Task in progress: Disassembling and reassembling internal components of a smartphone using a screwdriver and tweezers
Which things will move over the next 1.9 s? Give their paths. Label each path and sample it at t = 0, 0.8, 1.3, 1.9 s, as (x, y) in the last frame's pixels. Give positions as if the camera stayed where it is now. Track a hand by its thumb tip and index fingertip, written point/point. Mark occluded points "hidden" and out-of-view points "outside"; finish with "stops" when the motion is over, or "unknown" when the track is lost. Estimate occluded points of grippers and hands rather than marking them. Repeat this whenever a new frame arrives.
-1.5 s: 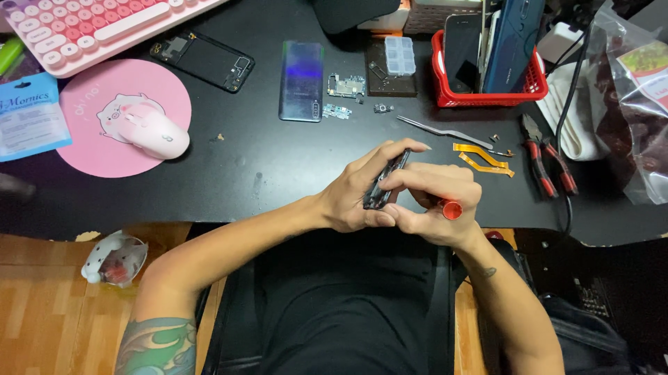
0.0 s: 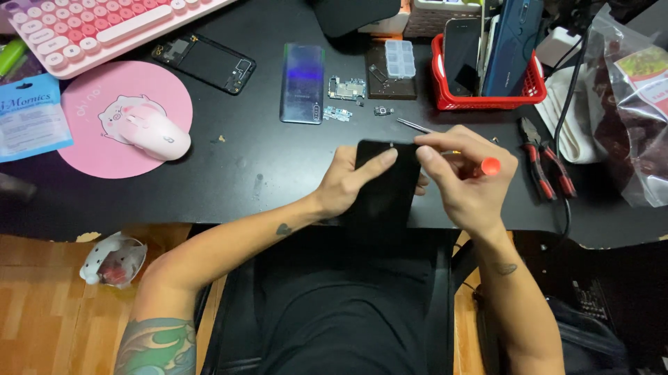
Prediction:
red-capped screwdriver: (477, 162) (473, 156) (472, 155) (448, 163)
left hand: (377, 170)/(410, 147) (402, 147)/(405, 164) (413, 149)/(409, 165) (410, 148)/(389, 165)
right hand: (421, 144)/(421, 136) (421, 143)/(410, 151) (418, 145)/(408, 153) (414, 151)/(402, 163)

